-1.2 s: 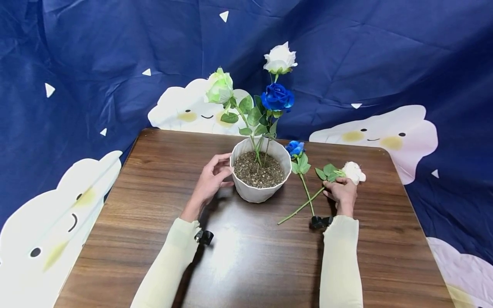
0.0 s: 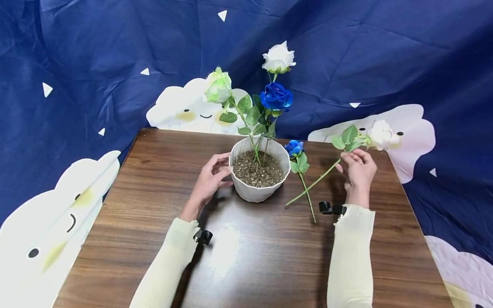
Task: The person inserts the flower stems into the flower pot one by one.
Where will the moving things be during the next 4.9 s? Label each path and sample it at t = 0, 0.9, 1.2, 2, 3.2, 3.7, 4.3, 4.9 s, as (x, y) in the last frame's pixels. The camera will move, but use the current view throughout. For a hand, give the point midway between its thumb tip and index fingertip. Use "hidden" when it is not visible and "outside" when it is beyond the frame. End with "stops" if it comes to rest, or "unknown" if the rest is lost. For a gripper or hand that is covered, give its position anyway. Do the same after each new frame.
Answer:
pale pink rose: (379, 135) (428, 79) (423, 71) (332, 77) (273, 93) (269, 97) (263, 95) (268, 99)
right hand: (351, 152) (374, 109) (366, 103) (295, 113) (258, 131) (258, 133) (260, 132) (272, 132)

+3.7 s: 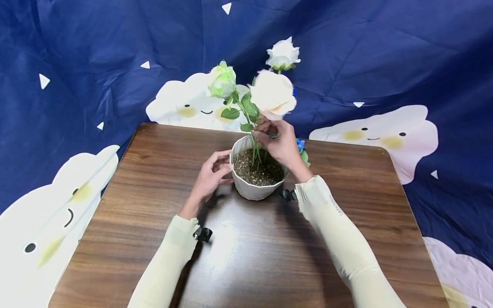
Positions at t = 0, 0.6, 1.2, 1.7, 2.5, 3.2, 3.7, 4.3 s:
pale pink rose: (272, 94) (266, 92) (271, 97) (251, 112) stops
light blue rose: (300, 145) (300, 145) (300, 145) (300, 145) (300, 145) (296, 147) (302, 147) (316, 146)
right hand: (261, 131) (262, 130) (275, 130) (301, 135) (314, 155) (306, 171) (307, 175) (311, 173)

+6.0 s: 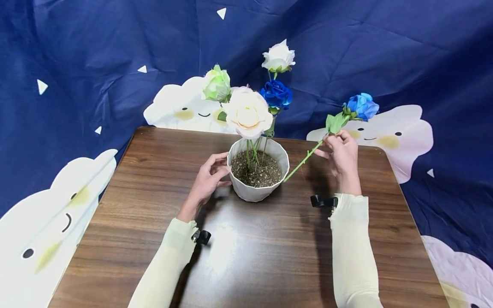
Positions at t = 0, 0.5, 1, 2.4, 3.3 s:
light blue rose: (362, 107) (379, 97) (350, 92) (299, 103) (287, 114)
right hand: (333, 137) (336, 125) (312, 128) (284, 141) (278, 148)

